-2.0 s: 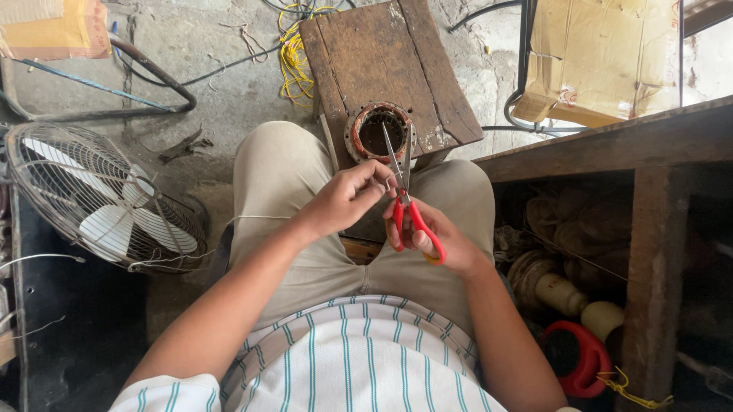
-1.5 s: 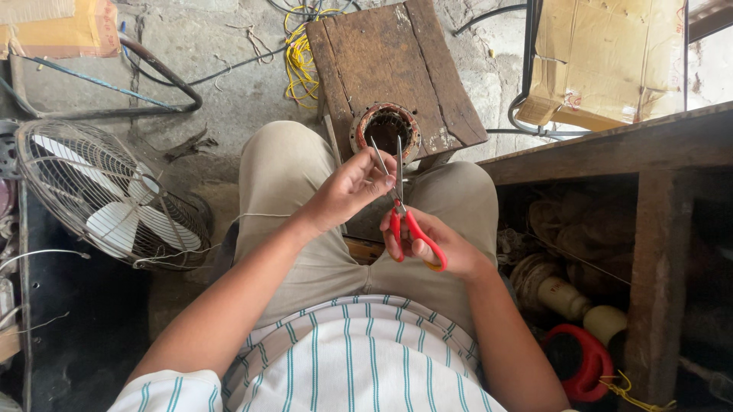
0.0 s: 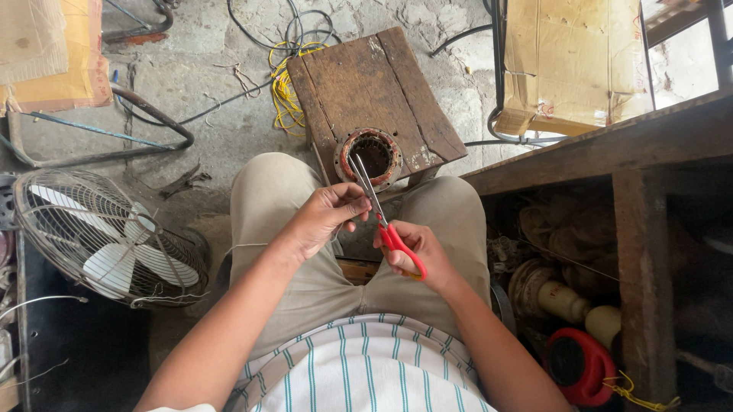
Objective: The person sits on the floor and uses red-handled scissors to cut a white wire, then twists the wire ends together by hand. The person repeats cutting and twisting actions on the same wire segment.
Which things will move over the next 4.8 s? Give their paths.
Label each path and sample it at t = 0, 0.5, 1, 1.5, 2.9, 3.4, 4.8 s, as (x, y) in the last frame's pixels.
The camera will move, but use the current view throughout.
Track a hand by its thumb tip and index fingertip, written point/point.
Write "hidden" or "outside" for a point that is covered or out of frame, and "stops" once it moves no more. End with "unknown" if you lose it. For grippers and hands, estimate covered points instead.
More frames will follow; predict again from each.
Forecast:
red-handled scissors: (381, 220) (421, 195) (427, 185) (407, 143) stops
thin white wire: (254, 245) (295, 216) (240, 249) (249, 251) (371, 224) (381, 220) (386, 210)
left hand: (365, 203)/(367, 203) (270, 142)/(242, 115) (332, 166)/(341, 163) (330, 166)/(344, 182) (366, 212)/(360, 222) (379, 226)/(372, 225) (377, 223)/(368, 226)
right hand: (393, 255)/(381, 248) (426, 220)/(407, 221) (408, 212)/(427, 188) (417, 158)/(416, 145) (387, 242)/(382, 249) (448, 211)/(392, 226) (458, 207)/(396, 206)

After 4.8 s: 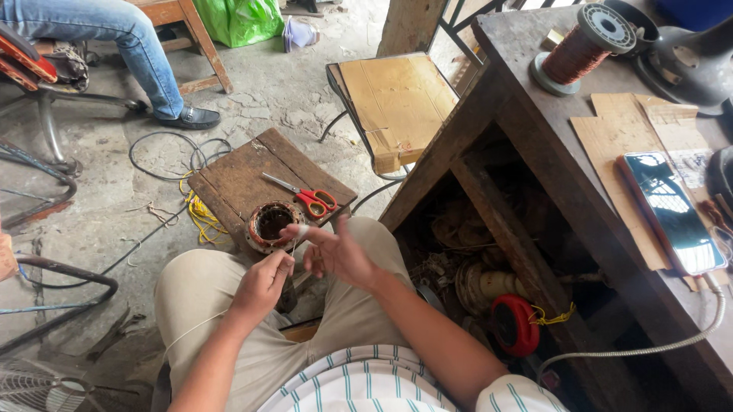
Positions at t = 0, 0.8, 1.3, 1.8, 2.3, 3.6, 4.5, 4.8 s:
thin white wire: (294, 246) (295, 244) (311, 259) (299, 234) (316, 260) (299, 242) (304, 255) (302, 261)
left hand: (289, 258)/(287, 266) (289, 256)/(283, 264) (292, 257)/(291, 257) (296, 253)/(289, 257) (288, 250)/(289, 251) (291, 250)/(287, 255) (287, 248)/(301, 247) (300, 260)/(306, 256)
right hand: (349, 223)/(302, 241) (322, 236)/(303, 249) (345, 224)/(304, 256) (337, 223)/(302, 242) (350, 219)/(306, 257) (326, 228)/(308, 248) (311, 249)/(303, 265) (301, 271)/(301, 267)

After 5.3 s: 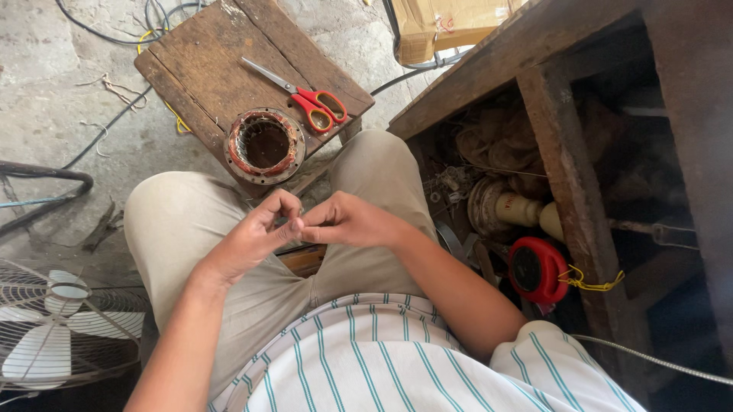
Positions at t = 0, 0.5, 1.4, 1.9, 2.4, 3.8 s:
thin white wire: (300, 222) (294, 201) (285, 231) (279, 234) (280, 245) (256, 204)
left hand: (301, 223)/(297, 221) (294, 226)/(287, 223) (281, 224)/(287, 219) (278, 218)/(283, 215) (286, 218)/(281, 230) (254, 201)/(258, 193)
right hand: (300, 236)/(300, 241) (298, 232)/(289, 238) (297, 247)/(292, 240) (297, 245)/(287, 241) (294, 256)/(285, 250) outside

